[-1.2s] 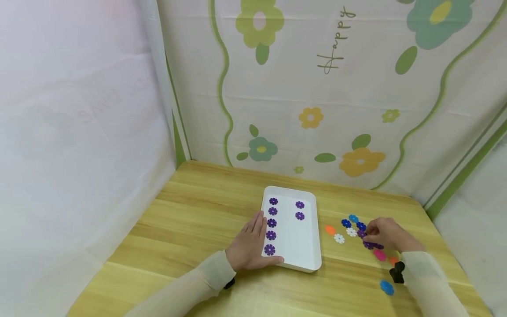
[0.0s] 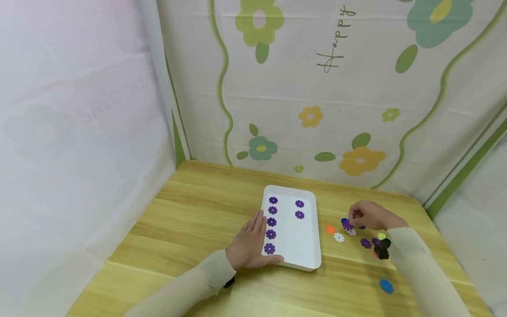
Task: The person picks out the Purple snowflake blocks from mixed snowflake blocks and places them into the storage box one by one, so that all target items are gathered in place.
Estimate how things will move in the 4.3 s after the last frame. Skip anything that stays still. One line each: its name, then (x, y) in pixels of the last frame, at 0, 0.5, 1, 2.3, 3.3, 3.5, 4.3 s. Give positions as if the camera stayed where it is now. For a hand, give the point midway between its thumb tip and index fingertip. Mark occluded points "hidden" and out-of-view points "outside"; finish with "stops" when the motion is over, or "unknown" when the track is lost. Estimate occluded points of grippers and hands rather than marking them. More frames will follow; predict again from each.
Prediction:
purple snowflake block: (349, 225) (320, 218) (303, 221) (299, 225) stops
right hand: (353, 226) (324, 217) (305, 219) (338, 222) (377, 246) (377, 245) (373, 233)

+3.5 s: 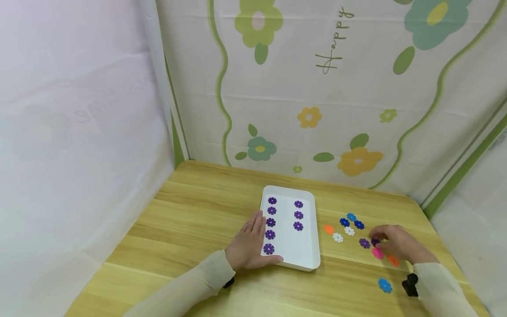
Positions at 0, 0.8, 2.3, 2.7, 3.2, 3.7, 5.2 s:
purple snowflake block: (375, 242) (369, 233) (300, 234) stops
right hand: (375, 245) (372, 233) (301, 233) (298, 235) (317, 226) (353, 232) (364, 243)

